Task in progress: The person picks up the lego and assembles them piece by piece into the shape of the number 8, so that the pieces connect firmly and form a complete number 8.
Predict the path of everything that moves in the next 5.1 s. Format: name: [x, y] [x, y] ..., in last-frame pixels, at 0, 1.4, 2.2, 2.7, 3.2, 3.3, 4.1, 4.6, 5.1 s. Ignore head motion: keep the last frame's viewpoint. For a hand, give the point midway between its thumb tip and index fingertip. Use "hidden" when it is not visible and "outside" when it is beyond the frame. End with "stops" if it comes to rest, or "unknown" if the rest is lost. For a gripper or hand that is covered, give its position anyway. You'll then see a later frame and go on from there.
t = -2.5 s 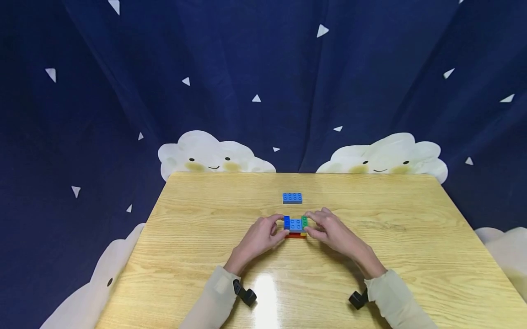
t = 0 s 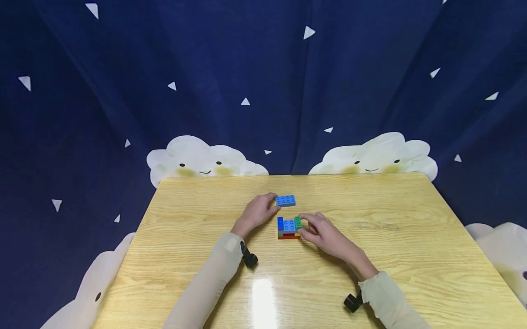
light blue 2x4 lego brick: [286, 201] [283, 205] [288, 216] stops
left hand: [281, 201] [279, 206] [283, 216] [282, 218] [283, 219] [282, 219] [283, 218] [281, 221] [281, 224]

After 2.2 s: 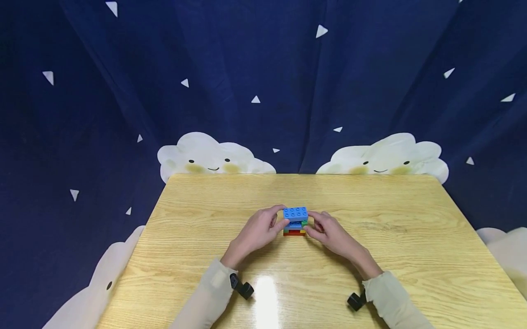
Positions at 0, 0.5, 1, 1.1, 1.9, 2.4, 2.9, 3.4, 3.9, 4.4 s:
light blue 2x4 lego brick: [296, 214] [296, 215] [296, 215] [296, 215] [295, 216] [296, 215] [296, 213] [295, 207] [294, 201] [292, 202]

